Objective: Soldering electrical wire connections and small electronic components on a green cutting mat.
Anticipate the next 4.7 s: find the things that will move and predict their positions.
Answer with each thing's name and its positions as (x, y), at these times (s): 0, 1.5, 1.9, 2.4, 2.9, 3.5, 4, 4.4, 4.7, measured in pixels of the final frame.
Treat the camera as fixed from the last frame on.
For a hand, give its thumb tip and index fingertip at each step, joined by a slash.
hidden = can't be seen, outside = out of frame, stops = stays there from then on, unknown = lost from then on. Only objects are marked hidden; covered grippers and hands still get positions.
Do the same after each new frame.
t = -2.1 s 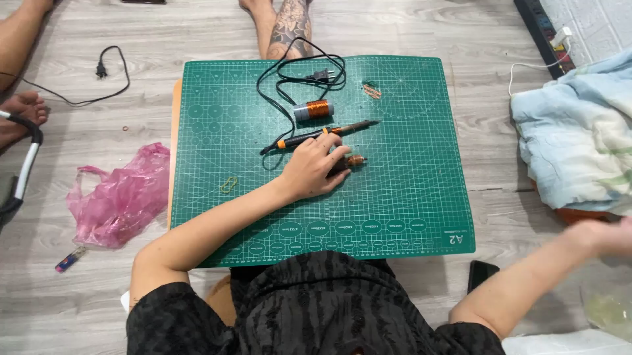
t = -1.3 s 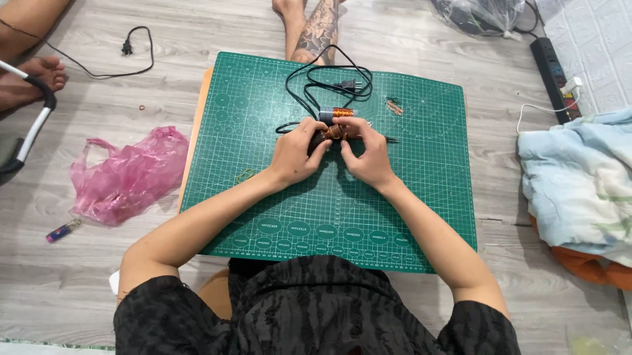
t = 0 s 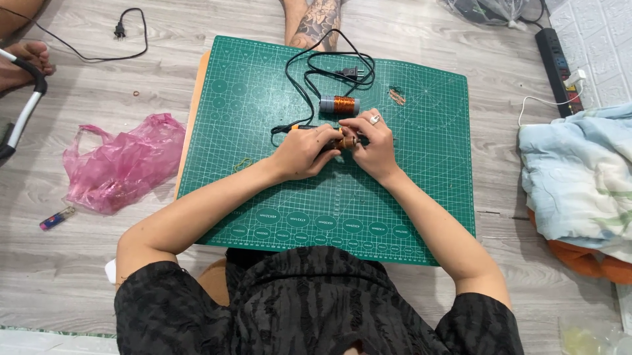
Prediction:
black and orange soldering iron: (337, 133) (341, 115) (342, 110) (353, 108) (369, 105) (402, 103) (403, 109) (408, 112) (418, 106)
small copper-wound motor armature: (336, 144) (340, 156) (339, 155) (340, 158) (347, 169) (348, 167) (347, 162) (347, 170) (348, 169)
left hand: (338, 149)/(341, 138) (343, 166)/(340, 148) (344, 164)/(343, 150) (345, 164)/(341, 153) (349, 176)/(349, 168) (349, 169)/(351, 164) (350, 164)/(352, 156) (348, 172)/(352, 155) (349, 172)/(358, 150)
right hand: (345, 125)/(338, 122) (345, 131)/(352, 134) (351, 126)/(355, 125) (359, 125)/(354, 113) (360, 122)/(366, 101) (384, 106)/(392, 97) (397, 102)/(397, 106) (415, 88)/(397, 112) (428, 88)/(410, 97)

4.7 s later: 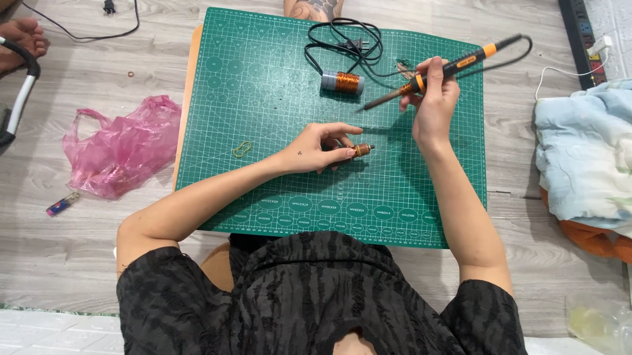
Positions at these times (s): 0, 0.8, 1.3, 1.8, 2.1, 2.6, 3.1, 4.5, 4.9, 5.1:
black and orange soldering iron: (427, 81) (442, 67) (468, 61) (476, 64) (489, 72) (504, 52) (520, 75) (531, 74) (545, 58) (552, 54)
small copper-wound motor armature: (351, 152) (350, 156) (347, 163) (336, 155) (341, 164) (338, 197) (316, 184) (312, 177) (305, 150) (305, 170)
left hand: (351, 155)/(362, 131) (350, 160)/(357, 153) (346, 164)/(354, 158) (338, 155)/(345, 147) (340, 165)/(342, 159) (333, 201)/(340, 196) (313, 190)/(352, 168) (306, 185)/(312, 158) (297, 157)/(300, 124) (298, 176)/(304, 150)
right hand: (438, 60)/(418, 71) (471, 50)/(448, 58) (492, 48)/(466, 51) (500, 41)/(476, 52) (507, 43)/(488, 63) (540, 49)/(516, 44) (560, 52)/(529, 63) (548, 58)/(534, 61) (565, 48)/(552, 51) (579, 61)/(553, 57)

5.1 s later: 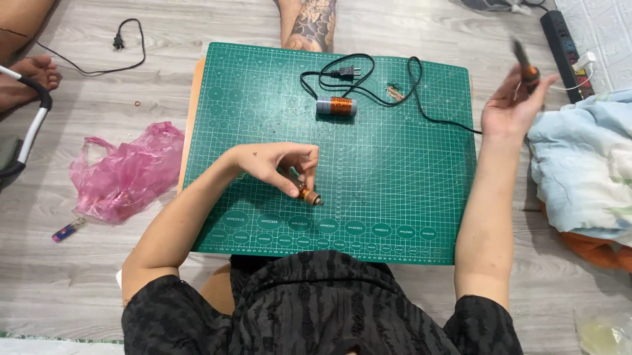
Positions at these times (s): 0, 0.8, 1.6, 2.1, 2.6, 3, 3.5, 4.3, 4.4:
black and orange soldering iron: (528, 72) (356, 131) (337, 138) (314, 133) stops
small copper-wound motor armature: (301, 190) (343, 224) (342, 225) (346, 208) (327, 145) (316, 135) (341, 183) (342, 167) (341, 163)
left hand: (294, 197)/(300, 171) (344, 229)/(340, 204) (343, 228)/(341, 206) (349, 210)/(342, 187) (334, 147)/(329, 142) (310, 128)/(317, 122) (350, 191)/(355, 178) (347, 175)/(351, 154) (344, 173)/(347, 143)
right hand: (554, 78)/(531, 75) (347, 134)/(336, 115) (369, 146)/(373, 137) (366, 132)/(358, 137) (372, 130)/(362, 135) (372, 143)/(364, 154) (364, 147)/(367, 151) (363, 134)/(349, 134) (363, 137)/(347, 136)

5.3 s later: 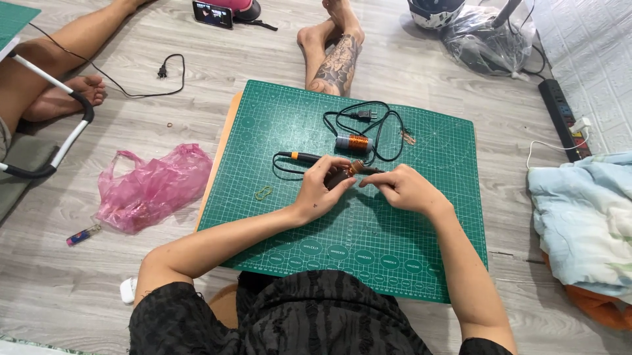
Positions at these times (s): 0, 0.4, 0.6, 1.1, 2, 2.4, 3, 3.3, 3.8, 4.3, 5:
black and orange soldering iron: (336, 164) (336, 164) (336, 164) (336, 164) (339, 163) (341, 163) (341, 164) (341, 164) (345, 166) (346, 164) (354, 168)
small copper-wound motor armature: (344, 174) (356, 196) (356, 203) (346, 184) (356, 197) (347, 186) (358, 197) (356, 201) (348, 177) (353, 189) (354, 195)
left hand: (358, 203)/(361, 185) (362, 204)/(365, 190) (362, 213)/(366, 193) (361, 193)/(359, 181) (363, 207)/(365, 178) (361, 195)/(360, 184) (364, 204)/(366, 194) (364, 209)/(364, 181) (357, 185)/(354, 179) (359, 196)/(360, 189) (362, 205)/(363, 187)
right hand: (377, 175)/(371, 175) (372, 176)/(370, 177) (372, 174)/(373, 177) (374, 175)/(371, 178) (367, 180)/(383, 182) (368, 179)/(386, 184) (369, 178)/(377, 180) (363, 183)/(382, 181) (368, 180)/(378, 183) (367, 176)/(369, 181) (364, 182)/(373, 180)

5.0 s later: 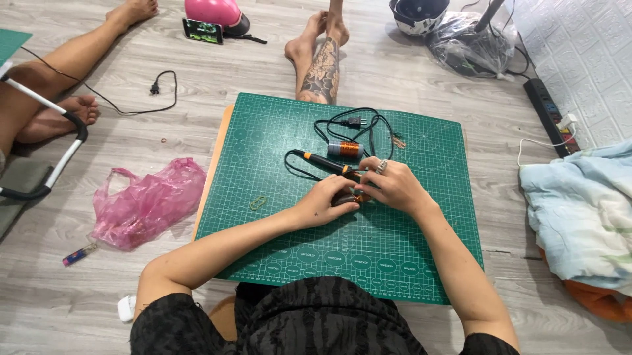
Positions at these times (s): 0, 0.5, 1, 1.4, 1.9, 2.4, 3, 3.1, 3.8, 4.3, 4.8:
small copper-wound motor armature: (348, 198) (339, 179) (346, 187) (345, 197) (348, 197) (350, 203) (349, 206) (349, 207) (350, 206) (350, 206) (350, 197)
left hand: (356, 208)/(356, 190) (347, 186)/(344, 181) (350, 194)/(351, 184) (349, 206)/(350, 190) (351, 205)/(350, 195) (354, 211)/(354, 199) (352, 212)/(352, 202) (352, 213)/(351, 203) (351, 213)/(352, 202) (351, 213)/(351, 202) (349, 203)/(356, 191)
right hand: (357, 185)/(366, 183) (358, 182)/(358, 185) stops

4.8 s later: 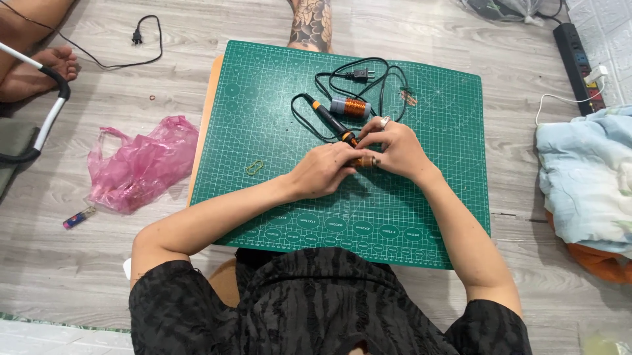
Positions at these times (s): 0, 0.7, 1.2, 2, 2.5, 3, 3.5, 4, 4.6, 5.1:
black and orange soldering iron: (347, 136) (346, 141) (344, 142) (338, 140) (339, 133) (337, 131) (326, 127) (325, 120) (325, 120) (328, 116)
small copper-wound motor armature: (357, 162) (351, 180) (348, 184) (347, 175) (342, 163) (346, 171) (344, 165) (345, 171) (348, 180) (348, 179)
left hand: (356, 168)/(364, 155) (354, 184)/(352, 174) (354, 185)/(351, 177) (352, 176)/(350, 167) (350, 166)/(345, 158) (353, 169)/(347, 163) (353, 166)/(344, 158) (352, 166)/(346, 163) (356, 177)/(350, 177) (354, 174)/(349, 173)
right hand: (358, 151)/(361, 150) (359, 163)/(358, 159) (357, 168)/(358, 162) (354, 158)/(354, 154) (355, 156)/(359, 153) (351, 154)/(351, 147) (358, 164)/(339, 145) (343, 164)/(337, 150) (339, 163)/(334, 155) (343, 157)/(337, 156)

